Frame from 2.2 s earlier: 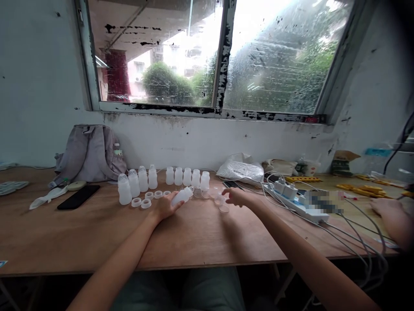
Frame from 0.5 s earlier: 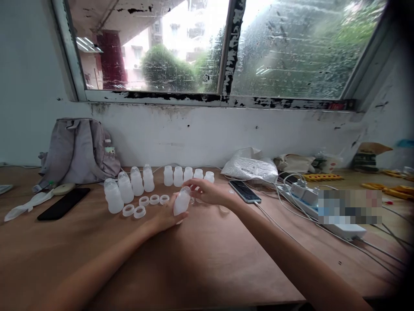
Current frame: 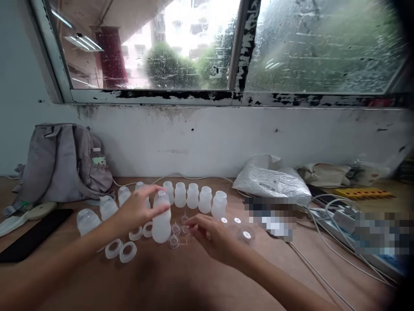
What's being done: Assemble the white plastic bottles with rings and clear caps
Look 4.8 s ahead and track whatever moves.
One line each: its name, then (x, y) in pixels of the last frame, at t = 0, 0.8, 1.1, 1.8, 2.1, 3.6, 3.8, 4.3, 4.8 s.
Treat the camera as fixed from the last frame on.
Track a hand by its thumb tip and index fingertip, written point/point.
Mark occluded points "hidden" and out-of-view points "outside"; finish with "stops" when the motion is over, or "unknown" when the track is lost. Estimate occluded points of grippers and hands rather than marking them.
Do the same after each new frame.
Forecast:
white plastic bottle: (161, 221) (156, 192) stops
white screw ring: (128, 252) (128, 252) (128, 252) (135, 250) (148, 245) (171, 249) (175, 254) (182, 245) (183, 249)
clear silicone nipple: (174, 241) (174, 241) (174, 241) (175, 240) (173, 252) (176, 247) (180, 253) (185, 245) (187, 245)
clear dome cap: (161, 199) (154, 181) stops
left hand: (169, 206)/(167, 195) (158, 184)/(156, 179) (158, 184)/(159, 180) (134, 252)/(138, 245) (148, 253)/(154, 241) (170, 237)/(173, 244) (173, 239)/(176, 243) (172, 253)/(181, 237) (171, 263)/(183, 240)
right hand: (192, 232)/(184, 230) (190, 248)/(186, 253) (189, 248)/(184, 251) (179, 245)/(175, 235) (174, 258)/(170, 247) (184, 255)/(176, 244) (182, 256)/(179, 249) (186, 247)/(185, 240) (188, 249)/(183, 240)

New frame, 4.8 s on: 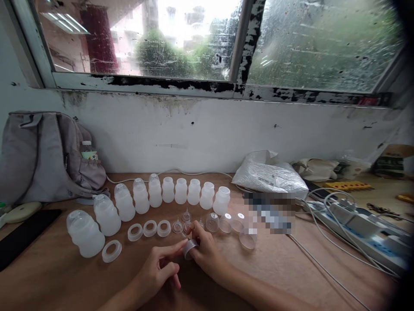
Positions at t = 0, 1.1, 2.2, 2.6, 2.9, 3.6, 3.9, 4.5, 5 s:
white plastic bottle: (168, 190) (170, 200) (177, 239) (174, 240) (175, 241) (179, 249) (177, 243) stops
white screw ring: (190, 249) (197, 237) (190, 232) (188, 236) (190, 237) (193, 247) (191, 240) (190, 240) (190, 244)
clear silicone nipple: (192, 244) (197, 233) (197, 228) (194, 232) (196, 232) (199, 243) (196, 237) (197, 236) (196, 240)
left hand: (178, 265)/(189, 240) (174, 205)/(174, 202) (172, 249)/(180, 223) (168, 251)/(179, 223) (168, 252)/(181, 224) (171, 257)/(186, 233) (170, 253)/(181, 228) (171, 252)/(181, 227) (170, 256)/(176, 235)
right hand: (194, 248)/(188, 239) (198, 241)/(189, 231) (196, 233)/(192, 226) (196, 234)/(190, 226) (197, 230)/(193, 227) (198, 225)/(207, 251) (197, 229)/(201, 246) (201, 233)/(200, 234) (199, 232)/(208, 248)

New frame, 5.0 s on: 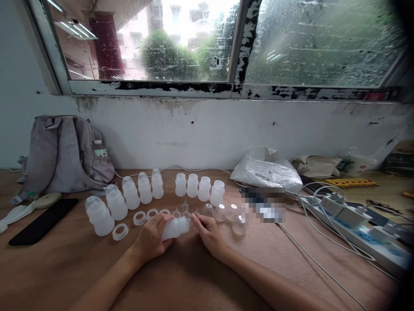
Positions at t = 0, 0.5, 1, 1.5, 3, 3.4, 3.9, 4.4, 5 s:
white plastic bottle: (174, 228) (174, 233) (169, 247) (176, 231) (173, 234) (172, 237) (184, 234) (192, 234) (169, 182)
white screw ring: (184, 225) (184, 224) (183, 225) (185, 221) (187, 222) (186, 225) (186, 217) (192, 221) (170, 171)
clear silicone nipple: (190, 223) (191, 219) (189, 218) (190, 217) (193, 217) (192, 220) (187, 209) (191, 213) hidden
clear dome cap: (208, 210) (208, 210) (208, 210) (208, 210) (196, 214) (193, 219) (187, 210) (192, 216) (170, 167)
left hand: (169, 236)/(174, 218) (179, 243)/(180, 224) (172, 239)/(184, 235) (182, 240)/(181, 219) (180, 235)/(181, 221) (180, 238)/(180, 227) (189, 241)/(186, 220) (199, 232)/(193, 208) (175, 171)/(170, 166)
right hand: (193, 216)/(201, 230) (189, 227)/(187, 205) (187, 228)/(180, 215) (185, 221)/(182, 212) (200, 212)/(197, 208) (196, 216)/(197, 214) (193, 209)/(186, 204) (198, 204)/(195, 209) (200, 210)/(196, 216)

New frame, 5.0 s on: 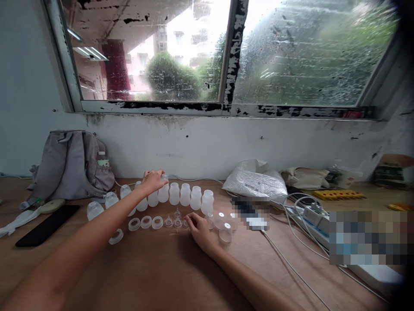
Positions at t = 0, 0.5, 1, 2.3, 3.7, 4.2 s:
white screw ring: (157, 222) (157, 222) (157, 222) (173, 242) (189, 226) (192, 218)
clear silicone nipple: (186, 223) (186, 223) (189, 222) (174, 240) hidden (193, 217)
left hand: (168, 181)/(164, 175) (166, 183)/(163, 174) (152, 214)/(154, 213) (176, 251)/(177, 231) (177, 208)/(180, 204) (176, 199)/(177, 196)
right hand: (188, 217)/(185, 222) (189, 215)/(187, 220) (190, 219)/(187, 217) (186, 234)/(177, 228) (193, 228)/(186, 221) (190, 222)/(189, 213)

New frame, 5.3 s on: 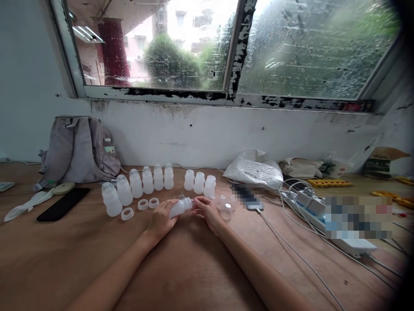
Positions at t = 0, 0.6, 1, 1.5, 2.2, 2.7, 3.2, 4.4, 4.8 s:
clear silicone nipple: (193, 203) (195, 203) (195, 204) (195, 203) (193, 203) (195, 203) (194, 203) (193, 200) (189, 196)
left hand: (177, 213)/(179, 202) (177, 214)/(181, 202) (178, 214)/(181, 203) (179, 216)/(181, 202) (178, 217)/(179, 201) (179, 218)/(181, 202) (180, 218)/(181, 201) (184, 211)/(187, 208) (186, 215)/(183, 200)
right hand: (195, 200)/(194, 200) (197, 198)/(195, 201) (196, 198)/(197, 204) (196, 198)/(196, 203) (196, 199)/(195, 202) (197, 198)/(199, 207) (197, 197)/(199, 207) (192, 201)/(188, 203) (191, 200)/(189, 203)

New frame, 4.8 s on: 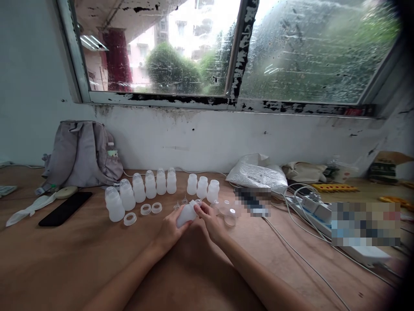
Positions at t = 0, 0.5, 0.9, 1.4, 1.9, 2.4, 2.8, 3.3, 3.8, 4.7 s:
white plastic bottle: (186, 214) (177, 207) (179, 209) (182, 214) (185, 217) (187, 221) (188, 228) (186, 229) stops
white screw ring: (194, 207) (185, 199) (187, 202) (191, 208) (195, 211) (197, 216) (200, 226) (199, 228) stops
clear silicone nipple: (193, 201) (188, 196) (191, 198) (196, 204) (200, 209) (202, 215) (206, 224) (206, 227) stops
clear dome cap: hidden (213, 202) (204, 207) (201, 201) (201, 208) (203, 215) (208, 224) (207, 227) stops
left hand: (190, 221)/(187, 205) (182, 212)/(177, 201) (183, 215)/(179, 202) (185, 220)/(183, 206) (188, 224)/(186, 211) (190, 229)/(189, 213) (190, 238)/(194, 219) (190, 239)/(194, 219) stops
right hand: (196, 205)/(194, 209) (208, 202)/(208, 194) (205, 204)/(204, 198) (208, 199)/(206, 194) (206, 200)/(200, 199) (201, 202)/(202, 211) (203, 199)/(198, 216) (199, 203)/(196, 219) (199, 206)/(196, 222) (199, 206)/(197, 221)

